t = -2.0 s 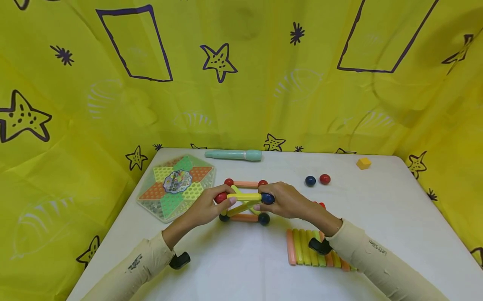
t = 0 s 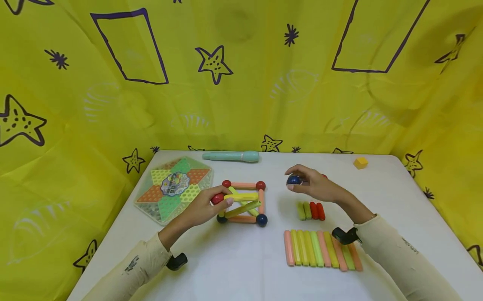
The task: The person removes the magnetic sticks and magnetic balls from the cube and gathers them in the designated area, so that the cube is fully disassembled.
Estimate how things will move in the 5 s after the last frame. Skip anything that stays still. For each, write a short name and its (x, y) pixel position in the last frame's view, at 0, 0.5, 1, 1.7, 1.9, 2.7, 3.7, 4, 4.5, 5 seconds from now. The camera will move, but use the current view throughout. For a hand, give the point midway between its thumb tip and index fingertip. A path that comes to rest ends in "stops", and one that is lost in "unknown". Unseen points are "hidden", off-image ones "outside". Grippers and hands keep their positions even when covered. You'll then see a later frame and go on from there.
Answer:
blue magnetic ball: (294, 181) (338, 175) (335, 179) (332, 177) stops
short light green magnetic stick: (254, 204) (254, 204) (254, 204) (254, 204) (254, 204) (253, 200) (331, 202) (333, 210) (326, 209) (325, 209)
right hand: (291, 182) (338, 175) (336, 179) (300, 194) (267, 207) (249, 206) (330, 203) (334, 213) (329, 213) (331, 204)

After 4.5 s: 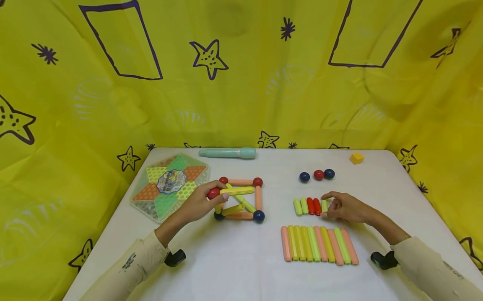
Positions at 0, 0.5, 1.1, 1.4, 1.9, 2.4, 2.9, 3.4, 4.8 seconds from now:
long yellow magnetic stick: (237, 191) (237, 191) (238, 192) (239, 191) (236, 191) (256, 184) (307, 195) (354, 225) (348, 235)
right hand: (326, 209) (329, 201) (246, 197) (244, 195) (236, 197) (257, 185) (303, 190) (350, 219) (293, 210)

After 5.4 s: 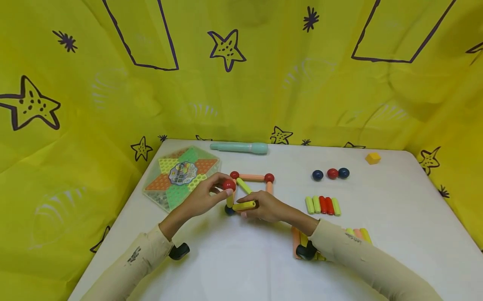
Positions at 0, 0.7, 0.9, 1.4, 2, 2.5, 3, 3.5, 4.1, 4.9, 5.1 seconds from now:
long yellow magnetic stick: (244, 206) (243, 203) (244, 204) (243, 205) (251, 198) (305, 194) (373, 219) (387, 244) (383, 246) hidden hidden
left hand: (236, 187) (235, 186) (236, 186) (236, 187) (236, 187) (234, 187) (235, 187) (235, 186) (233, 186) (237, 205) (238, 205)
right hand: (243, 210) (242, 207) (241, 209) (240, 210) (248, 203) (301, 198) (364, 210) (379, 235) (379, 233) (278, 188) (251, 187)

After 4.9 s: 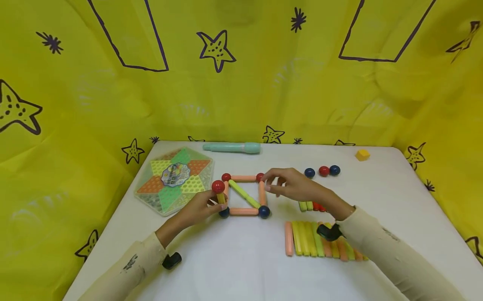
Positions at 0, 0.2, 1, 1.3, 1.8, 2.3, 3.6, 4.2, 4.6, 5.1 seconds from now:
red magnetic ball: (218, 186) (218, 186) (219, 185) (219, 181) (260, 168) (340, 164) (347, 171) stops
left hand: (229, 204) (229, 204) (230, 208) (229, 210) (229, 210) (229, 211) (229, 211) (226, 213) (221, 202) (228, 177)
right hand: (268, 186) (241, 185) (219, 189) (220, 185) (260, 170) (340, 164) (350, 173) (358, 173) (355, 166) (274, 187)

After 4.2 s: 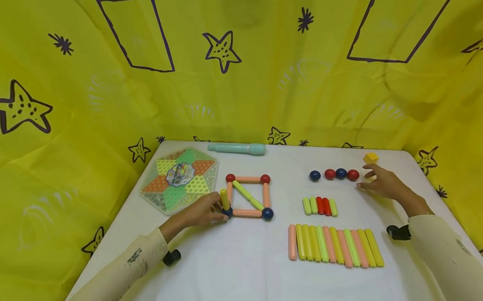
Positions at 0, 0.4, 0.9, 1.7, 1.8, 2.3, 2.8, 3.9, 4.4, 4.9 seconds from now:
long yellow magnetic stick: (224, 200) (225, 199) (225, 199) (224, 199) (225, 198) (230, 192) (281, 193) (385, 240) (388, 247) (391, 254)
left hand: (230, 214) (225, 203) (233, 178) (238, 179) stops
right hand: (366, 177) (362, 169) (278, 190) (228, 207) (229, 206) (234, 201) (282, 192) (383, 235) (383, 238) (384, 231)

